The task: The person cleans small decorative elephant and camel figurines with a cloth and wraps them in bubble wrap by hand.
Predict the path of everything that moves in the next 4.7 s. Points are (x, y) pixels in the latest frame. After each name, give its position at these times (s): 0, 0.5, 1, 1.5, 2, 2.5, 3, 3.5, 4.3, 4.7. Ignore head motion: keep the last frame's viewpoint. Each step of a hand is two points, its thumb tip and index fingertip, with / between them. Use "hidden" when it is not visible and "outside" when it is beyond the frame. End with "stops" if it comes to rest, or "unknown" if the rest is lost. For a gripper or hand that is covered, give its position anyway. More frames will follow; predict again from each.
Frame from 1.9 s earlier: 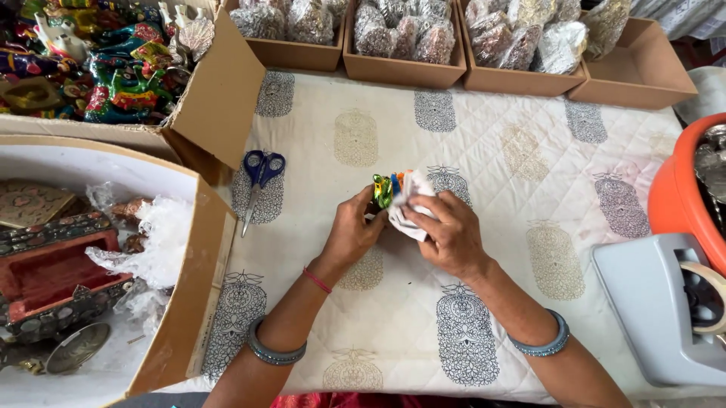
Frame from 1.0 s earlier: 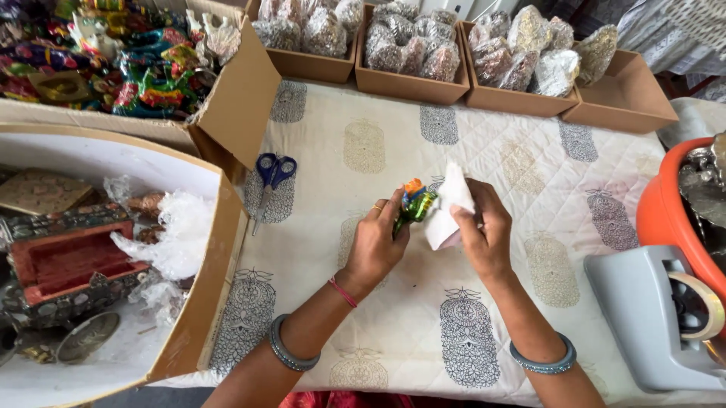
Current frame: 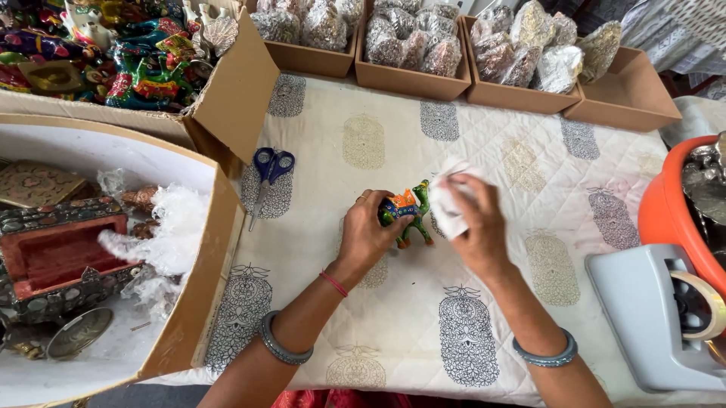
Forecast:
green camel figurine with orange saddle: (406, 209) (405, 209) (407, 207) (398, 199) (403, 190) (406, 200) (395, 194) (399, 200) (384, 193) (380, 190)
white cleaning cloth: (447, 204) (443, 217) (441, 206) (420, 208) (438, 213) (439, 235) (438, 212) (425, 235) (437, 219) (440, 218)
left hand: (410, 219)/(390, 198) (411, 219)/(396, 197) (409, 219)/(397, 193) (398, 214)/(392, 183) (390, 200)/(386, 172) (400, 201)/(396, 178) (379, 181)/(385, 181) (391, 189)/(387, 188) (376, 182)/(375, 184) (369, 180)/(370, 184)
right hand: (440, 212)/(443, 184) (451, 222)/(448, 203) (436, 214)/(435, 203) (432, 229)/(428, 201) (430, 215)/(425, 205) (422, 231)/(413, 221) (440, 204)/(436, 194) (406, 234)/(408, 226) (420, 216)/(428, 210) (427, 211)/(433, 200)

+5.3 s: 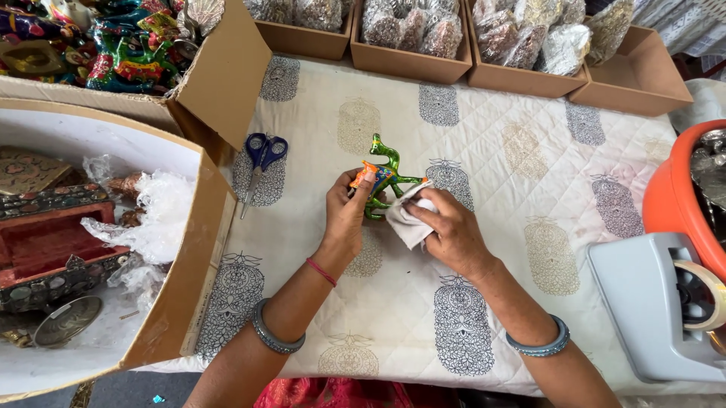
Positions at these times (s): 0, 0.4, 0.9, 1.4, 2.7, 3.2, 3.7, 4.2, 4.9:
green camel figurine with orange saddle: (381, 178) (385, 176) (386, 171) (400, 173) (390, 174) (387, 174) (395, 182) (391, 180) (399, 203)
white cleaning cloth: (408, 218) (406, 210) (421, 217) (419, 225) (394, 221) (438, 186) (427, 199) (455, 183) (427, 189)
left hand: (370, 174)/(372, 172) (380, 178)/(378, 168) (377, 173)/(379, 164) (383, 179)/(388, 165) (384, 185)/(378, 166) (381, 183)/(374, 165) (390, 189)/(385, 169) (380, 180)/(380, 165) (384, 184)/(395, 184)
right hand: (421, 225)/(408, 205) (413, 228)/(407, 198) (423, 218)/(431, 208) (413, 223)/(411, 204) (409, 236)/(401, 215) (445, 204)/(444, 177) (439, 212)/(438, 195) (465, 191)/(466, 178) (426, 215)/(425, 191)

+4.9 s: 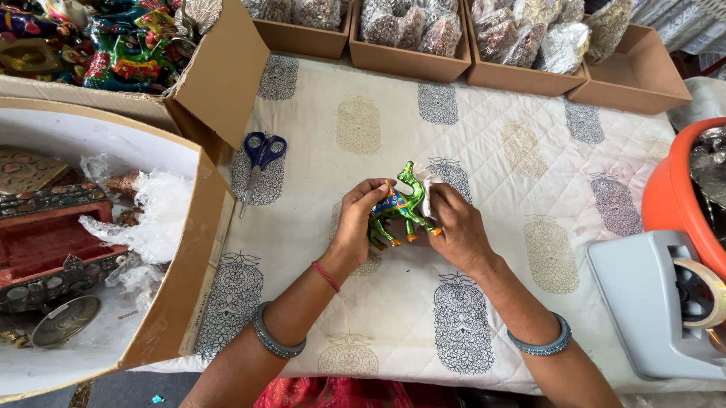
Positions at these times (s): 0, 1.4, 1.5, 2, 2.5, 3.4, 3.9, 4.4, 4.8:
white cleaning cloth: (427, 190) (448, 192) (454, 189) (425, 210) (415, 216) (435, 210) (444, 196) stops
left hand: (384, 185)/(394, 185) (402, 198)/(397, 164) (402, 210)/(397, 162) (393, 214)/(401, 167) (392, 212)/(394, 174) (400, 221)/(403, 181) (400, 221)/(403, 185) stops
right hand: (426, 217)/(424, 193) (424, 210)/(435, 182) (442, 196)/(455, 179) (419, 215)/(416, 179) (423, 229)/(419, 191) (425, 203)/(430, 193) (437, 195)/(439, 189) (445, 190)/(437, 187) (442, 190)/(437, 188)

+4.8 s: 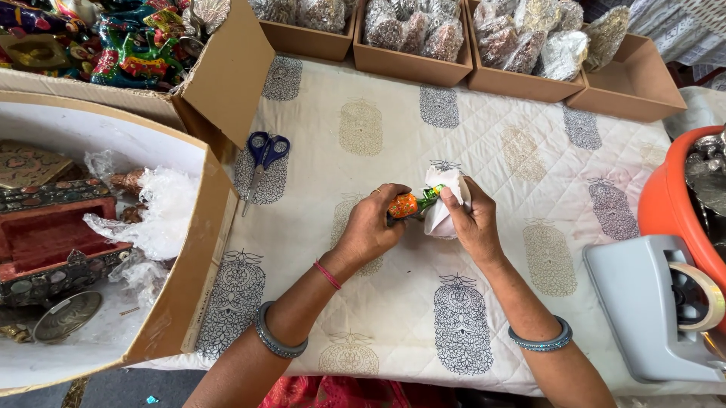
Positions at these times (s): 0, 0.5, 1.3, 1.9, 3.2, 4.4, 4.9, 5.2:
white cleaning cloth: (446, 201) (444, 201) (444, 200) (445, 191) (440, 194) (441, 216) stops
right hand: (444, 191)/(439, 189) (443, 190)/(439, 187) (443, 189)/(444, 189) (453, 198)/(457, 178) (440, 215)/(433, 191) (432, 227)/(432, 208) stops

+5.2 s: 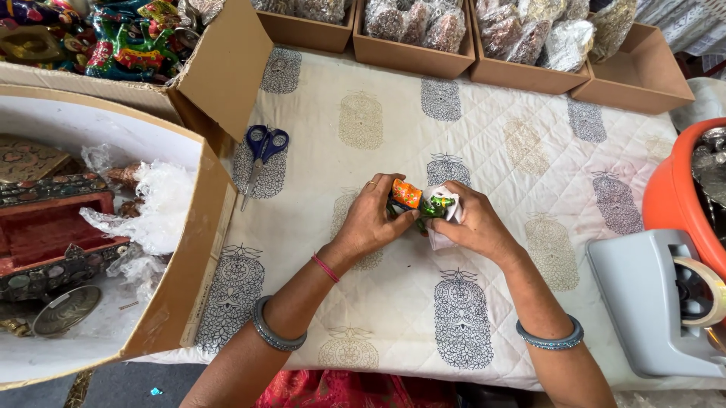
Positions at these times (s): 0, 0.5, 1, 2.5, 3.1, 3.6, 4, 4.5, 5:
white cleaning cloth: (446, 209) (445, 208) (444, 211) (444, 211) (445, 210) (445, 208) (443, 209) (451, 186) (447, 202)
right hand: (432, 223)/(436, 200) (432, 221)/(436, 201) (433, 222)/(437, 201) (433, 222)/(437, 200) (433, 221)/(437, 196) (433, 221)/(436, 197) (432, 219)/(434, 198) (455, 204)/(454, 176) (451, 214)/(440, 190)

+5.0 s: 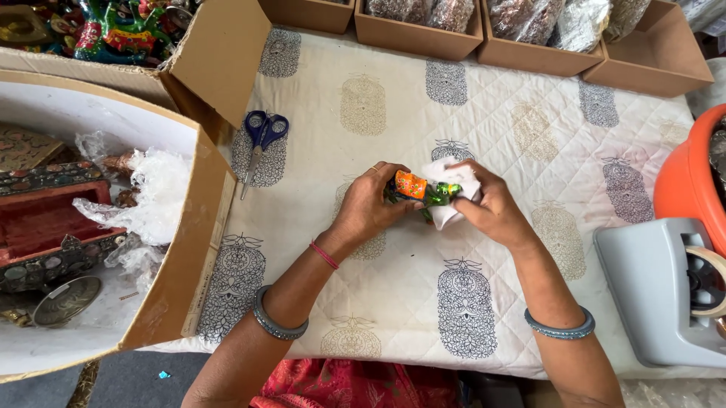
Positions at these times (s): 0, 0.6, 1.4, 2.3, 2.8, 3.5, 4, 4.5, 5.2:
green camel figurine with orange saddle: (416, 189) (418, 190) (419, 134) (408, 145) stops
white cleaning cloth: (453, 188) (470, 191) (472, 181) (464, 185) (462, 189) (470, 189) (338, 195) (277, 206) (277, 206)
left hand: (421, 207)/(408, 174) (422, 209)/(409, 173) (427, 147)/(407, 122) outside/(589, 400) unknown
right hand: (456, 201)/(445, 176) (477, 203)/(466, 183) (483, 193)/(478, 174) (482, 192)/(475, 173) (479, 195)/(473, 176) (481, 204)/(475, 173) (361, 203)/(346, 173) (323, 203)/(309, 158) (633, 325)/(634, 307)

